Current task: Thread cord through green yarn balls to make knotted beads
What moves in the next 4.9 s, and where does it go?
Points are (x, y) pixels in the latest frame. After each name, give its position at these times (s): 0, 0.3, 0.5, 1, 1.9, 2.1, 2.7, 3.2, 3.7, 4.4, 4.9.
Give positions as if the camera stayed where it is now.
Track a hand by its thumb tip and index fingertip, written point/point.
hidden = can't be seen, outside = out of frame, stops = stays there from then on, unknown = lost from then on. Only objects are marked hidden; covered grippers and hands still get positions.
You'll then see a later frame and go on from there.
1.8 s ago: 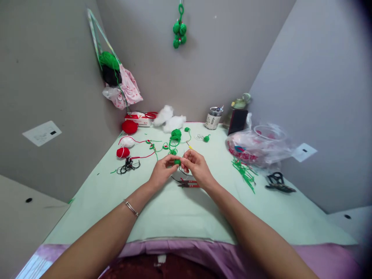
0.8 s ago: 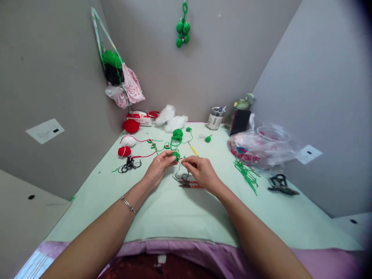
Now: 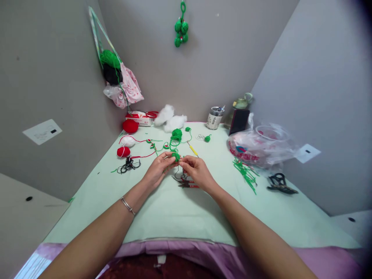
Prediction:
small green yarn ball: (176, 157) (177, 157) (177, 158) (178, 161) (179, 164) (180, 163) (179, 160) (177, 159) (177, 159) (178, 161) (181, 164)
black cord with needle: (181, 174) (181, 174) (181, 173) (182, 176) (221, 149) (214, 152) (187, 168) (199, 165) (190, 169) stops
left hand: (177, 158)/(175, 155) (178, 158)/(175, 157) (178, 158)/(176, 157) (183, 164)/(179, 160) (182, 168)/(182, 163) (182, 166)/(183, 161) (179, 158)/(181, 156) (177, 157)/(178, 155) (178, 159)/(179, 154) (179, 162)/(180, 157) (182, 165)/(182, 161)
right hand: (179, 162)/(179, 166) (181, 162)/(180, 166) (182, 163)/(180, 167) (183, 165)/(184, 163) (270, 128)/(269, 133) (248, 133)/(250, 132) (186, 161)/(184, 163) (204, 149)/(202, 147) (188, 161)/(183, 162) (188, 161)/(184, 163) (186, 162)/(185, 165)

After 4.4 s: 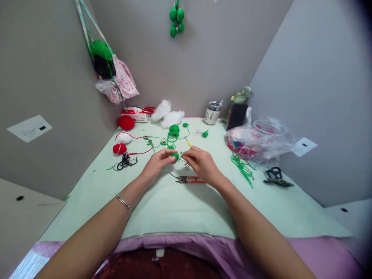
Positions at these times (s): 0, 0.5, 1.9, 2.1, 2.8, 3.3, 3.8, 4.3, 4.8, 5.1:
small green yarn ball: (176, 157) (178, 160) (172, 154) (174, 153) (169, 151) (171, 148) (159, 146) (169, 148) (171, 150) (172, 151)
black cord with needle: (187, 166) (185, 166) (204, 152) (196, 154) (183, 171) (174, 169) (186, 157) (180, 174) stops
left hand: (176, 157)/(177, 152) (179, 160)/(179, 156) (175, 156)/(175, 150) (176, 158)/(176, 148) (172, 153)/(168, 148) (171, 150)/(169, 144) (163, 147)/(159, 143) (170, 149)/(168, 145) (173, 153)/(171, 147) (174, 154)/(172, 149)
right hand: (185, 157)/(181, 159) (183, 158)/(182, 161) (230, 128)/(231, 128) (207, 138)/(207, 140) (235, 218)/(226, 211) (177, 161)/(177, 164) (218, 171)/(219, 178) (180, 160)/(179, 162) stops

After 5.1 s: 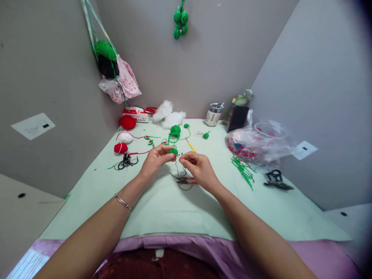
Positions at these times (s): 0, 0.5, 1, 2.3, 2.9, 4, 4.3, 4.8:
small green yarn ball: (173, 152) (174, 152) (174, 153) (177, 159) (183, 167) (178, 157) stops
black cord with needle: (181, 174) (181, 174) (182, 174) (182, 175) (190, 160) (198, 159) (183, 170) (183, 163)
left hand: (175, 154)/(174, 149) (176, 155)/(174, 150) (176, 154)/(175, 149) (183, 164)/(182, 158) (186, 171)/(186, 165) (178, 156)/(180, 152) (178, 155)/(179, 151) (179, 160)/(180, 153)
right hand: (181, 160)/(180, 163) (180, 159)/(178, 161) (182, 160)/(177, 161) (182, 161)/(181, 165) (196, 147)/(196, 148) (205, 144)/(204, 144) (185, 152)/(188, 156) (182, 154)/(185, 158)

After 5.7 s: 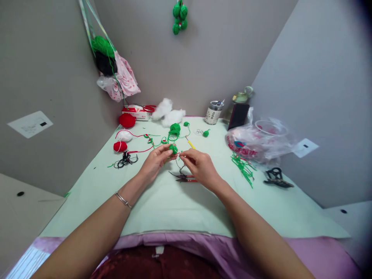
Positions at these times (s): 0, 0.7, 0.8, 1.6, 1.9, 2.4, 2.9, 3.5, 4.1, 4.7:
small green yarn ball: (173, 150) (174, 151) (175, 152) (176, 156) (175, 156) (174, 152) (176, 153) (177, 154) (179, 158) (177, 156)
black cord with needle: (181, 168) (181, 168) (181, 168) (180, 170) (193, 152) (202, 157) (186, 167) (185, 167) (185, 167) (182, 168)
left hand: (174, 150)/(175, 147) (175, 153)/(176, 151) (176, 153)/(176, 151) (181, 161)/(179, 156) (178, 160)/(177, 155) (175, 153)/(177, 148) (176, 153)/(178, 148) (177, 157)/(179, 150) (179, 162)/(179, 156) (180, 159)/(177, 155)
right hand: (182, 157)/(178, 159) (181, 158)/(179, 161) (181, 158)/(179, 160) (181, 158)/(180, 161) (214, 134)/(214, 137) (212, 138)/(211, 137) (188, 153)/(185, 155) (187, 155)/(183, 156) (185, 157)/(183, 159) (183, 157)/(180, 158)

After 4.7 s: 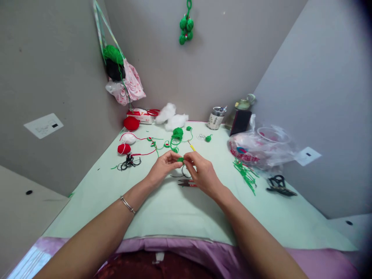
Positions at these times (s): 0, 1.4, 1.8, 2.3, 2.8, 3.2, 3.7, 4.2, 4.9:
small green yarn ball: (180, 160) (173, 155) (172, 150) (170, 149) (167, 149) (175, 151) stops
black cord with needle: (185, 172) (204, 165) (188, 172) (181, 170) (192, 175) (182, 168) stops
left hand: (184, 163)/(181, 160) (175, 161)/(176, 151) (173, 151)/(170, 148) (172, 150)/(169, 145) (168, 149)/(166, 146) (176, 153)/(173, 150) (178, 155)/(174, 152) stops
right hand: (187, 161)/(183, 162) (235, 163)/(235, 167) (214, 194)/(211, 195) (206, 183)/(203, 186) (223, 203)/(219, 204) (183, 161)/(182, 163) (184, 161)/(183, 166) (183, 160)/(179, 162) (184, 161)/(181, 162)

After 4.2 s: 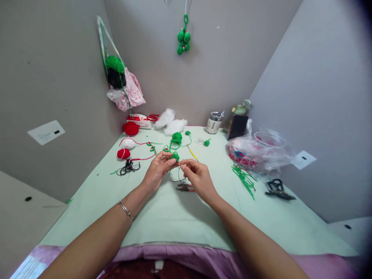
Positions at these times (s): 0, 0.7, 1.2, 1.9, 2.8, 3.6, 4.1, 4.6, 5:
small green yarn ball: (175, 157) (175, 158) (176, 159) (175, 158) (176, 159) (176, 159) (178, 160) (178, 163) (178, 166)
left hand: (177, 159)/(172, 157) (177, 161)/(172, 159) (178, 161)/(173, 158) (178, 161)/(173, 157) (179, 162)/(172, 160) (178, 161)/(175, 157) (180, 163)/(177, 159) (182, 167)/(180, 161) (181, 170)/(183, 163)

